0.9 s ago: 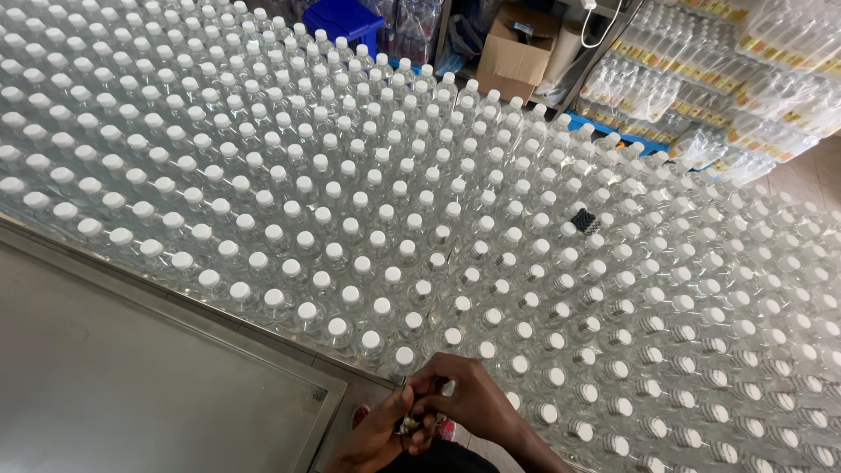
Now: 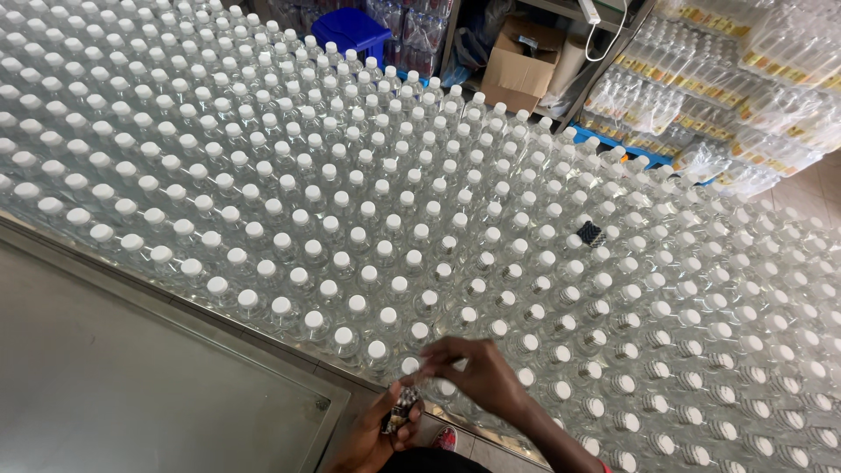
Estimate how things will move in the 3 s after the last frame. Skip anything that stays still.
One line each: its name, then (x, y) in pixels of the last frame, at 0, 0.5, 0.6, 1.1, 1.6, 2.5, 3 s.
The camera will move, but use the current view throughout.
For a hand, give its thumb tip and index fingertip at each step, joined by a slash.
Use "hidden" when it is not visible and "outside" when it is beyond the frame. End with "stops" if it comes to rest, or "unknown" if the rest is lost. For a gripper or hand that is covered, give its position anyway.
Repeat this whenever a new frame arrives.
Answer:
bundle of printed plastic cap seals: (399, 410) (364, 409) (362, 413) (358, 415) (341, 428) (338, 417) (349, 391)
single clear plastic cap seal: (411, 380) (412, 241) (410, 241) (415, 246) (416, 257) stops
left hand: (397, 384)/(421, 382) (354, 384)/(385, 366) (352, 388)/(383, 367) (348, 390)/(376, 371) (330, 404)/(357, 382) (327, 395)/(356, 375) (342, 395)/(361, 357)
right hand: (428, 371)/(422, 354) (423, 239)/(417, 231) (418, 238)/(413, 231) (419, 241)/(411, 230) (426, 256)/(411, 251) (433, 262)/(408, 242) (353, 407)/(371, 404)

